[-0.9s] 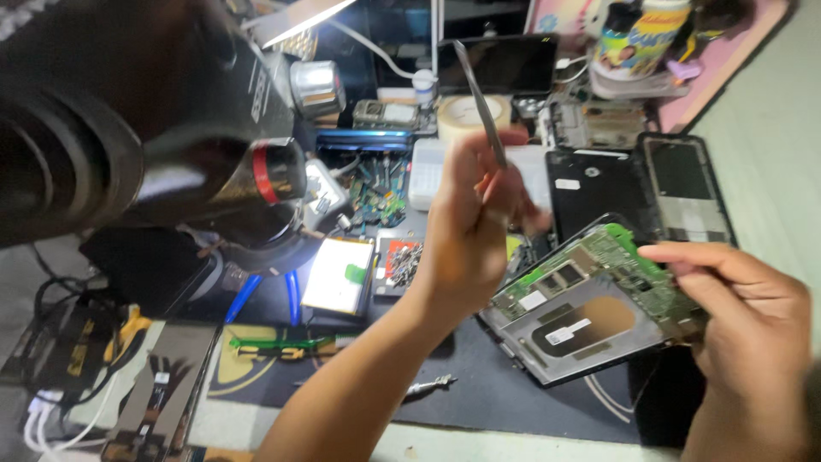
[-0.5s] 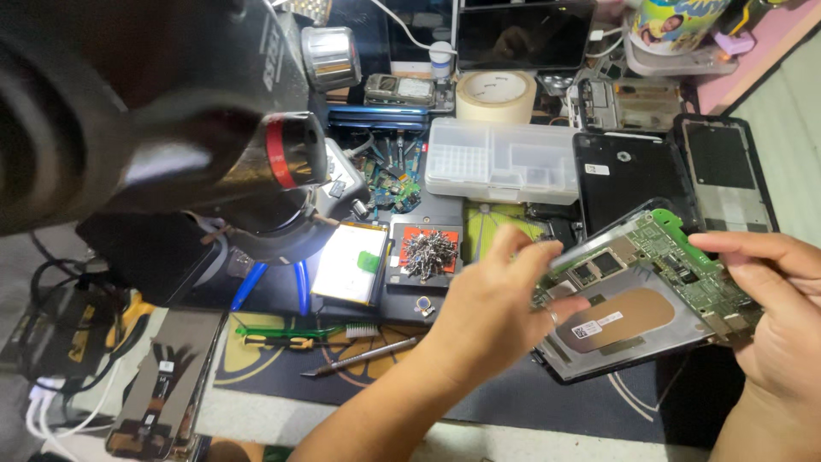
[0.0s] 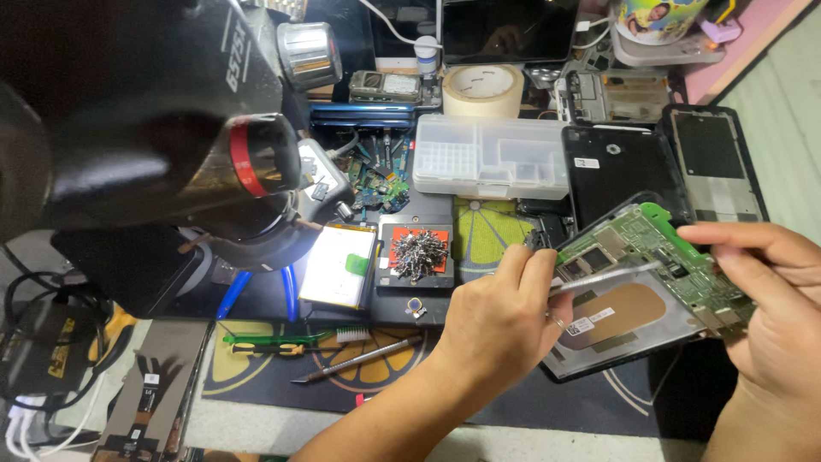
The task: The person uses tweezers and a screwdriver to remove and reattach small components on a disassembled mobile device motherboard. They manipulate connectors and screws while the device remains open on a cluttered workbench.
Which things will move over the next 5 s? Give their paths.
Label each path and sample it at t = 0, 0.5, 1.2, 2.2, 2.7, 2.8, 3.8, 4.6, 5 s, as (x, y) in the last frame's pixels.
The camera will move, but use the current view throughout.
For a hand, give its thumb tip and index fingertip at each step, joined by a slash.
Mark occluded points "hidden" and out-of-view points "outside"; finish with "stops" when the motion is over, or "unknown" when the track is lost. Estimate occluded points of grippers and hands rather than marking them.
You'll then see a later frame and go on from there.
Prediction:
metal tweezers: (593, 278) (590, 279) (581, 286) (574, 282) (568, 279) (563, 277) (573, 278) (536, 261) (505, 216)
green motherboard: (648, 246) (645, 244) (646, 247) (645, 248) (642, 245) (636, 243) (636, 240) (634, 240) (587, 208)
left hand: (567, 300)/(549, 260) (564, 296)/(548, 259) (564, 297)/(546, 254) (563, 296)/(546, 254) (561, 295)/(545, 255) (560, 294)/(544, 254) (560, 294)/(543, 255) (555, 294)/(539, 257) (536, 275)/(523, 245)
right hand: (729, 253)/(698, 238) (724, 247)/(695, 236) (726, 250)/(685, 228) (714, 242)/(683, 230) (742, 234)/(691, 231) (736, 232)/(678, 232) (684, 247)/(694, 235) (782, 229)/(733, 221) (699, 238)/(706, 217)

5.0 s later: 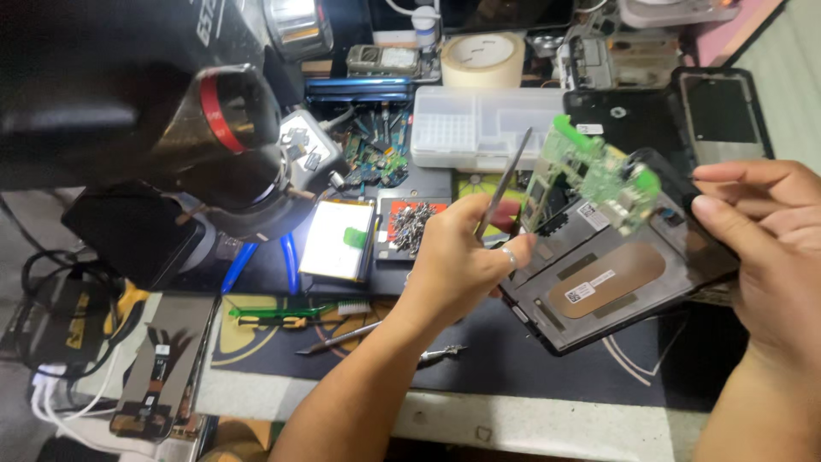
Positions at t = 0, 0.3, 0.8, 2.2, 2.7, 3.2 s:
metal tweezers: (503, 186) (506, 186) (537, 211) (381, 455) (363, 339) (375, 339)
green motherboard: (584, 173) (594, 173) (626, 194) hidden hidden hidden
left hand: (532, 242)/(521, 214) (537, 245)/(515, 212) (554, 254)/(533, 216) (375, 385)/(372, 370) (340, 365)/(354, 340) (385, 385)/(402, 359)
right hand: (701, 202)/(710, 180) (703, 202)/(710, 184) (720, 199)/(686, 195) unknown

